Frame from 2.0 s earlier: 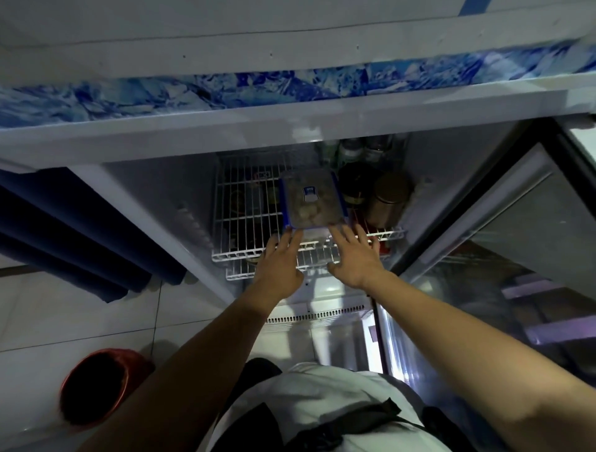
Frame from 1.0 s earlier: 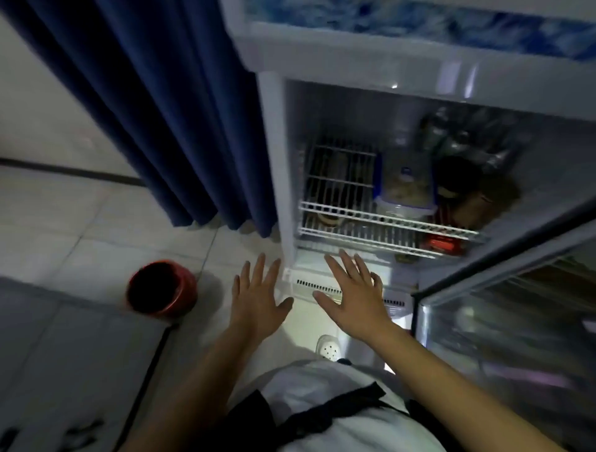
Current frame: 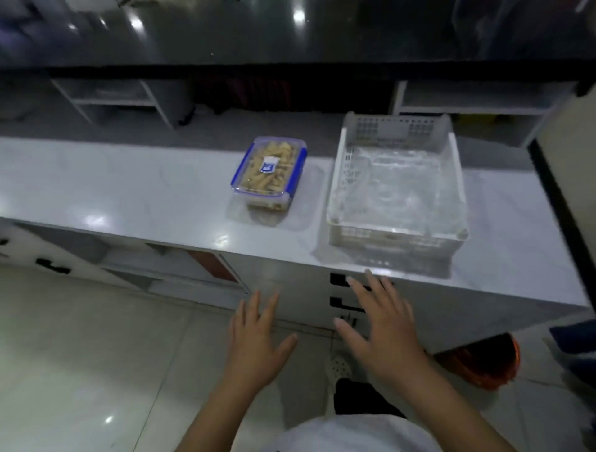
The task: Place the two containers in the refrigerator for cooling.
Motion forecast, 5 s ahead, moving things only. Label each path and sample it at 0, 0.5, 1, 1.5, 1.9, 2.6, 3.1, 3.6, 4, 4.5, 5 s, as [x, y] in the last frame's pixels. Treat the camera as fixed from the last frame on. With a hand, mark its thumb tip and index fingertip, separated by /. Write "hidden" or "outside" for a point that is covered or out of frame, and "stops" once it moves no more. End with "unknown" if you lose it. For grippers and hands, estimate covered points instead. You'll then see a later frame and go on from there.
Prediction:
clear blue-clip container of yellow sticks: [270, 171] [270, 171] [269, 169] [245, 203] [255, 250] outside outside hidden hidden hidden hidden
left hand: [298, 331]/[275, 289] [244, 211]/[223, 183] [255, 173]/[256, 148] [218, 198]/[237, 185] [227, 233]/[248, 220] [287, 447]/[339, 437] outside unknown
right hand: [338, 319]/[351, 276] [257, 192]/[264, 165] [263, 174]/[276, 153] [264, 204]/[269, 204] [276, 260]/[274, 264] outside outside unknown

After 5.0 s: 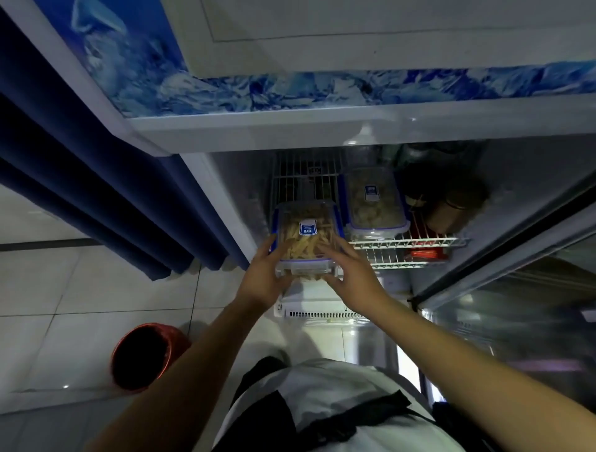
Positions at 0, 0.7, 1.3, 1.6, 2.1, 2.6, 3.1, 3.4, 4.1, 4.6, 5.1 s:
clear blue-clip container of yellow sticks: [306, 235] [307, 206] [308, 204] [307, 205] [307, 205] [307, 205] [307, 205] [307, 205] [307, 205] hidden hidden
glass refrigerator door: [526, 331] [526, 331] [526, 331] [526, 331] [526, 331] [526, 331] [561, 396] [494, 371] [388, 268] [370, 254] [354, 273]
left hand: [295, 274]/[292, 238] [318, 272]/[318, 223] [325, 272]/[317, 227] [341, 279]/[334, 228] [347, 364]/[361, 304] unknown
right hand: [323, 279]/[317, 245] [365, 270]/[374, 229] [368, 271]/[376, 233] [373, 276]/[386, 236] [403, 382]/[437, 327] unknown

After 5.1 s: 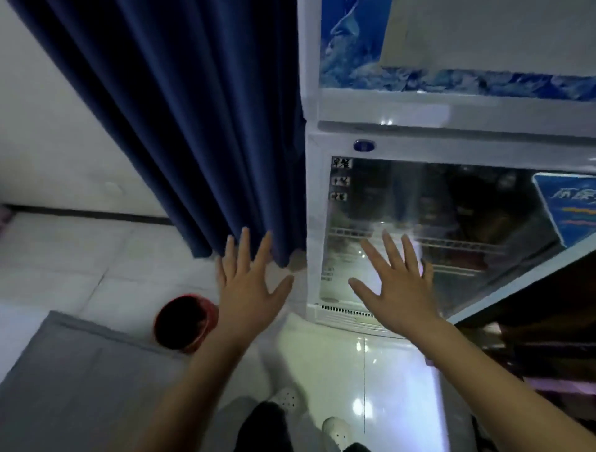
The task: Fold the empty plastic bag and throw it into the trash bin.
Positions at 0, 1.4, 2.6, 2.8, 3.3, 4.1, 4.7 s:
left hand: [290, 272]/[266, 229] outside outside outside outside outside unknown
right hand: [352, 277]/[364, 239] outside outside outside outside outside outside

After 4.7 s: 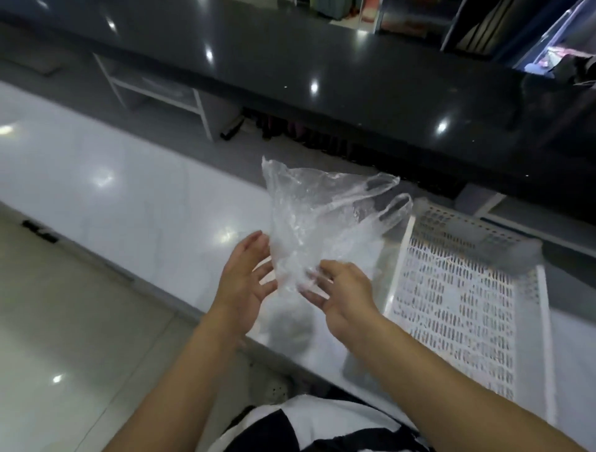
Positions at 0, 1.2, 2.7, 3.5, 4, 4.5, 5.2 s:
clear plastic bag: hidden [285, 266] [317, 274] [298, 299] [295, 303] [287, 311] [319, 341]
clear plastic bag: [321, 219] [296, 271] [324, 276] [302, 302] [299, 305] [291, 314] [318, 334]
left hand: [274, 239]/[269, 235] [282, 274]/[264, 247] [275, 323]/[280, 314] [284, 294]/[285, 270] [285, 316]/[275, 286] [290, 308]/[273, 303] [303, 334]/[312, 308]
right hand: [317, 270]/[318, 266] [306, 255]/[312, 233] [306, 306]/[305, 297] [311, 279]/[317, 252] [314, 276]/[330, 255] [313, 277]/[327, 257] [364, 359]/[361, 343]

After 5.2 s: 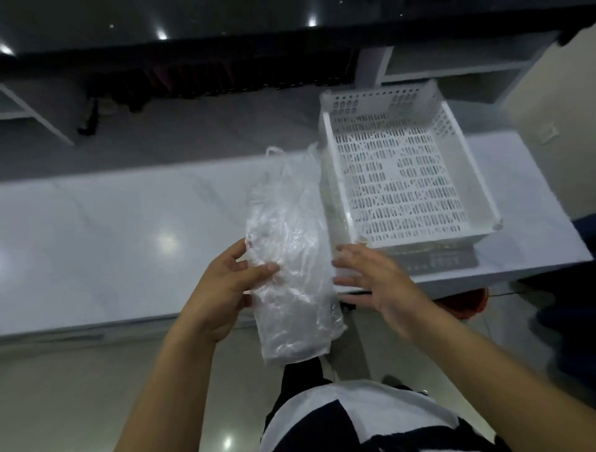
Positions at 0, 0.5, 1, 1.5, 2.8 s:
clear plastic bag: [292, 261] outside outside outside [490, 283]
clear plastic bag: [292, 261] outside outside outside [490, 283]
left hand: [277, 268]/[274, 242] outside/[594, 331] outside outside [491, 290]/[481, 282]
right hand: [338, 253]/[331, 245] outside outside outside [522, 316]/[517, 302]

